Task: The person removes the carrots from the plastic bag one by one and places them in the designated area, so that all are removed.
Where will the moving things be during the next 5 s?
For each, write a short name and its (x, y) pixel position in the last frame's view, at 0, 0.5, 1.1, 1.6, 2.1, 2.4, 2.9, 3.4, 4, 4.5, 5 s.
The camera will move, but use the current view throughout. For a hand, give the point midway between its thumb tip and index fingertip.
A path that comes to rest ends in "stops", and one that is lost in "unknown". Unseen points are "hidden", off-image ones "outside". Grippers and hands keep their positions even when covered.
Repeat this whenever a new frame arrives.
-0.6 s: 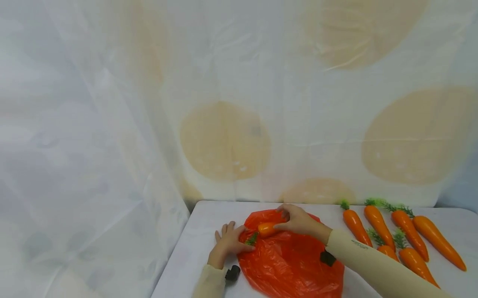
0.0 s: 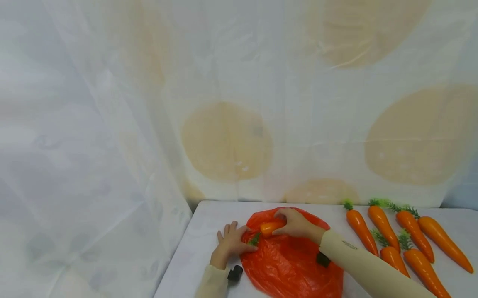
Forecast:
orange carrot with green leaves: (273, 228) (275, 232) (276, 233) (278, 224) (274, 222) (270, 229) (267, 224) (275, 211) (301, 210) (330, 216) (359, 223)
right hand: (274, 226) (272, 235) (274, 237) (275, 229) (271, 227) (267, 233) (263, 225) (270, 214) (297, 213) (327, 216) (356, 222)

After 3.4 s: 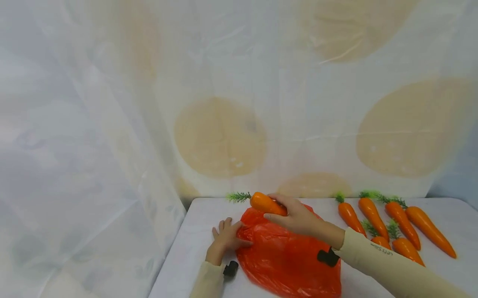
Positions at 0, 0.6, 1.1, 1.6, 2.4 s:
orange carrot with green leaves: (269, 205) (294, 204) (323, 209) (350, 215) (387, 222)
right hand: (264, 209) (290, 207) (319, 209) (347, 214) (390, 221)

